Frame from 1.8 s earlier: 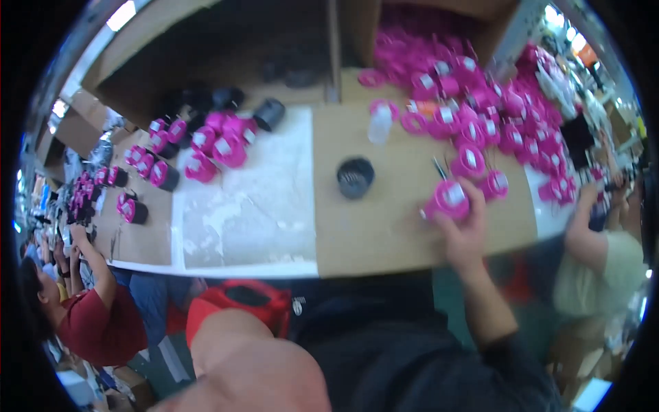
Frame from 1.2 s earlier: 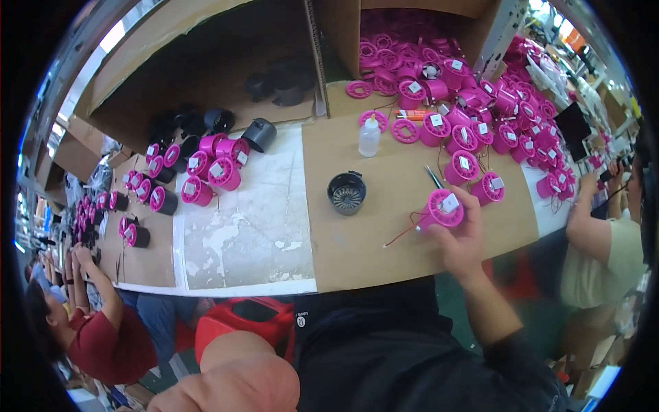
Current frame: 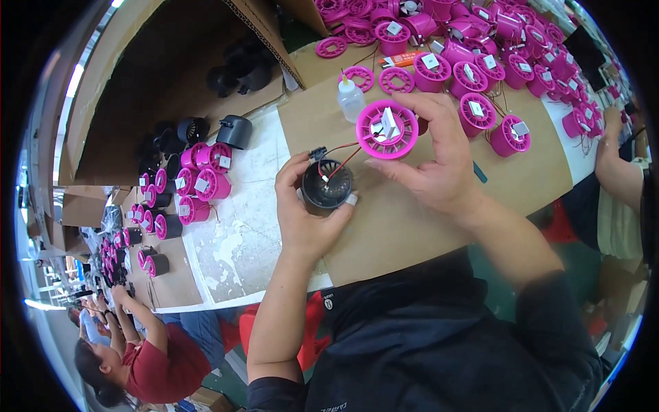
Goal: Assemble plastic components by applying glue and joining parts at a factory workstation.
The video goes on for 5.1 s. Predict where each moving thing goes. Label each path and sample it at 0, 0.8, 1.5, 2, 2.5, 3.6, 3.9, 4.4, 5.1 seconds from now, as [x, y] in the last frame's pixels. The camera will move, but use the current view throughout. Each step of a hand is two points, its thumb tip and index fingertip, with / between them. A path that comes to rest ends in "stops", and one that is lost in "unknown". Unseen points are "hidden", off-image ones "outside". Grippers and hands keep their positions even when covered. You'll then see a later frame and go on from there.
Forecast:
pink round fan insert with wires: [387, 130] [399, 115] [393, 129] [374, 149] [373, 155] [361, 203] [361, 207] [366, 186] [373, 164]
black cylindrical plastic housing: [326, 184] [345, 190] [324, 188] [318, 193] [315, 192] [312, 181] [314, 181] stops
left hand: [355, 195]/[312, 164] [348, 220]/[321, 167] [343, 193]/[297, 172] [338, 188]/[290, 187] [337, 188]/[286, 186] [337, 189]/[287, 161] [340, 190]/[291, 160] [340, 195]/[296, 161] [339, 192]/[287, 171]
right hand: [375, 157]/[391, 97] [386, 142]/[403, 87] [379, 157]/[398, 97] [364, 176]/[379, 117] [364, 175]/[378, 125] [366, 206]/[355, 185] [364, 208]/[354, 197] [370, 193]/[363, 160] [369, 182]/[379, 130]

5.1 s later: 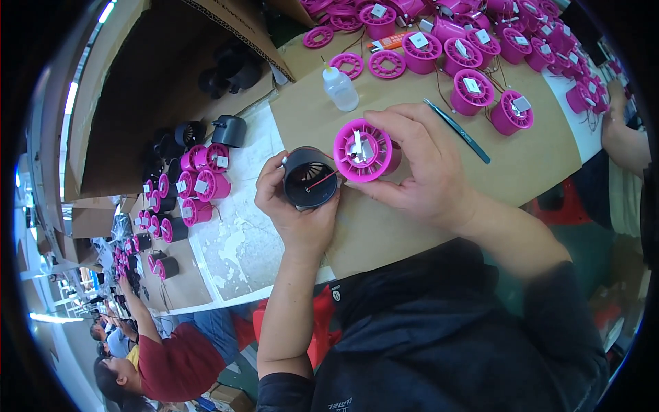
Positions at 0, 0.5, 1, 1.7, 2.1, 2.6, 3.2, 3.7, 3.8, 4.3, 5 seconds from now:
pink round fan insert with wires: [364, 151] [362, 174] [379, 151] [371, 170] [371, 173] [362, 191] [393, 140] [365, 187] [372, 164] [332, 137] [338, 137]
black cylindrical plastic housing: [310, 178] [310, 174] [310, 178] [287, 189] [286, 190] [293, 184] [311, 170] [305, 168] [305, 168] [313, 169] [307, 163]
left hand: [337, 183]/[280, 165] [339, 182]/[281, 158] [338, 187]/[282, 159] [314, 184]/[258, 182] [311, 183]/[258, 185] [317, 181]/[263, 173] [334, 184]/[293, 149] [329, 212]/[329, 189] [307, 202]/[313, 189] [306, 163]/[290, 152] [337, 178]/[290, 144]
right hand: [364, 170]/[366, 115] [370, 184]/[354, 146] [375, 176]/[375, 122] [359, 196]/[378, 136] [360, 192]/[375, 145] [364, 203]/[360, 164] [374, 175]/[391, 116] [361, 209]/[356, 155] [366, 190]/[363, 136] [341, 143]/[308, 118] [343, 143]/[317, 120]

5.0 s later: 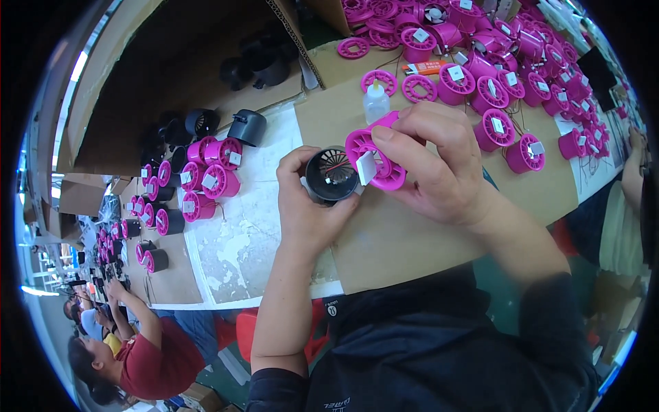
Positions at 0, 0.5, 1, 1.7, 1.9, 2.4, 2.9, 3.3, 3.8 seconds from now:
pink round fan insert with wires: [377, 157] [367, 159] [368, 161] [371, 166] [367, 170] [395, 161] [409, 172] [423, 176] [423, 176]
black cylindrical plastic housing: [331, 175] [321, 176] [319, 174] [319, 171] [320, 170] [353, 173] [361, 181] [369, 185] [374, 188]
dark teal tweezers: [489, 178] [489, 178] [489, 178] [489, 178] [489, 178] [489, 178] [489, 178] [480, 163] [451, 202]
left hand: [356, 194]/[313, 152] [346, 182]/[289, 160] [344, 178]/[291, 157] [342, 176]/[296, 153] [342, 177]/[300, 149] [363, 200]/[344, 154] [366, 208]/[354, 161] [371, 212]/[366, 165] [375, 212]/[370, 165]
right hand: [378, 163]/[370, 138] [373, 161]/[362, 137] [379, 163]/[360, 143] [372, 176]/[349, 158] [372, 176]/[354, 152] [396, 183]/[388, 134] [406, 195]/[406, 148] [478, 177]/[480, 149] [457, 209]/[448, 193]

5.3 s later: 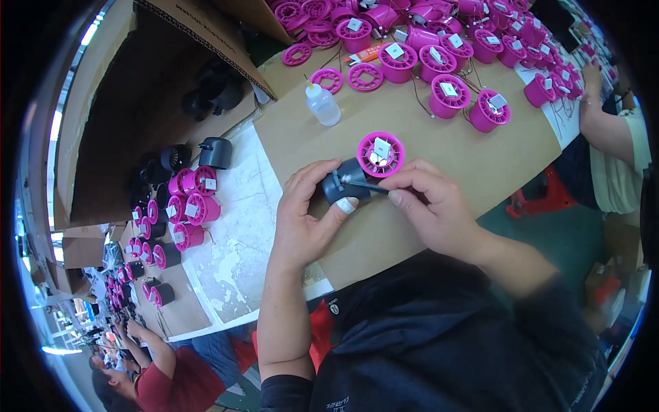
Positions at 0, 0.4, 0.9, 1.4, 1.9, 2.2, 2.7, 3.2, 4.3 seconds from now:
pink round fan insert with wires: [381, 154] [381, 154] [381, 154] [341, 194] [333, 185] [323, 180] [312, 181] [304, 180] [321, 173]
black cylindrical plastic housing: [345, 182] [341, 182] [327, 189] [312, 194] [303, 196] [302, 194] [294, 193] [291, 189] [299, 182]
dark teal tweezers: [377, 188] [373, 199] [341, 214] [394, 157] [415, 148] stops
left hand: [354, 206]/[337, 166] [349, 202]/[336, 161] [331, 194]/[318, 158] [289, 183]/[295, 157] [281, 191]/[291, 164] [279, 187]/[291, 163] [269, 189]/[285, 161] [262, 187]/[281, 158] [317, 212]/[239, 211]
right hand: [397, 195]/[384, 184] [391, 206]/[376, 196] [373, 222]/[355, 212] [418, 172]/[408, 154] [343, 210]/[325, 170] [330, 205]/[318, 152] [320, 206]/[306, 148] [308, 199]/[302, 144] [328, 200]/[316, 149]

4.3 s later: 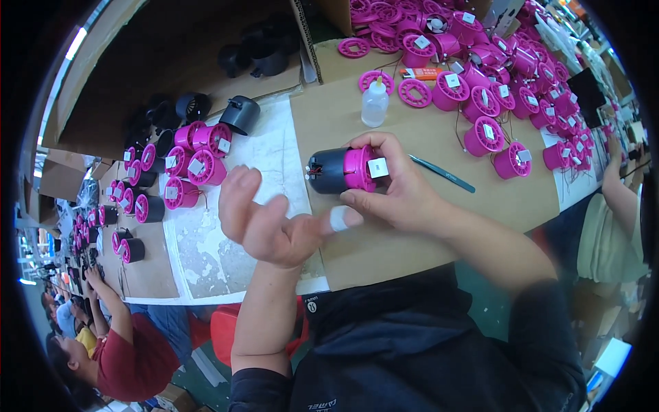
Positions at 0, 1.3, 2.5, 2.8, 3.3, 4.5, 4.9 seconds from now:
pink round fan insert with wires: [360, 169] [370, 161] [349, 161] [346, 156] [345, 154] hidden [339, 152]
black cylindrical plastic housing: [327, 171] [335, 158] [313, 166] [313, 161] [314, 162] hidden [306, 163]
clear glue bottle with needle tip: [375, 104] [375, 104] [375, 104] [373, 101] [426, 97] [423, 125] [433, 117]
left hand: [352, 207]/[277, 181] [338, 183]/[326, 195] [342, 179]/[320, 142] [342, 178]/[313, 144] [342, 181]/[314, 155] unknown
right hand: [351, 198]/[355, 144] [348, 190]/[364, 135] [385, 145]/[393, 98] [378, 120]/[375, 87] [426, 111]/[428, 60] [413, 141]/[414, 84] [425, 135]/[430, 75]

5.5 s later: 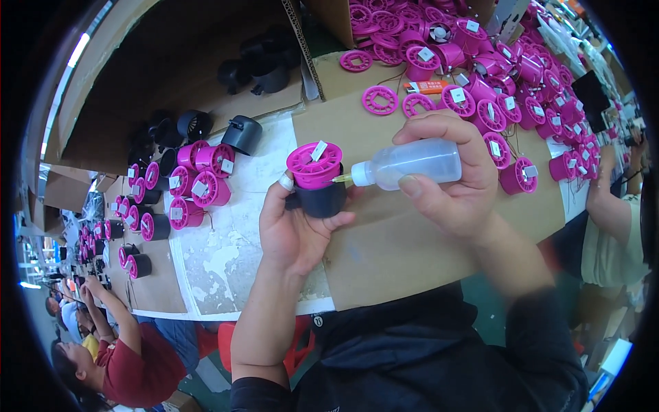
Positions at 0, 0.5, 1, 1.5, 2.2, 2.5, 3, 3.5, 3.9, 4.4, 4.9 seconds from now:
pink round fan insert with wires: [315, 165] [314, 165] [311, 165] [309, 165] [300, 167] [278, 163] [319, 170] [349, 189] [347, 196] [346, 208] [333, 211]
black cylindrical plastic housing: [321, 197] [321, 196] [320, 197] [319, 197] [310, 196] [291, 191] [311, 199] [326, 208] [319, 204] [324, 215] [303, 212]
clear glue bottle with needle tip: [410, 165] [408, 162] [405, 166] [416, 151] [405, 152] [396, 150] [385, 133] [390, 131] stops
right hand: [402, 184]/[410, 125] [401, 181]/[407, 124] [399, 182]/[403, 130] [410, 166]/[417, 115] [408, 169]/[397, 124] [401, 173]/[381, 135] [392, 149]/[388, 111] [362, 211]/[348, 163] [358, 220]/[346, 168] [352, 230]/[338, 184] [355, 201]/[335, 195]

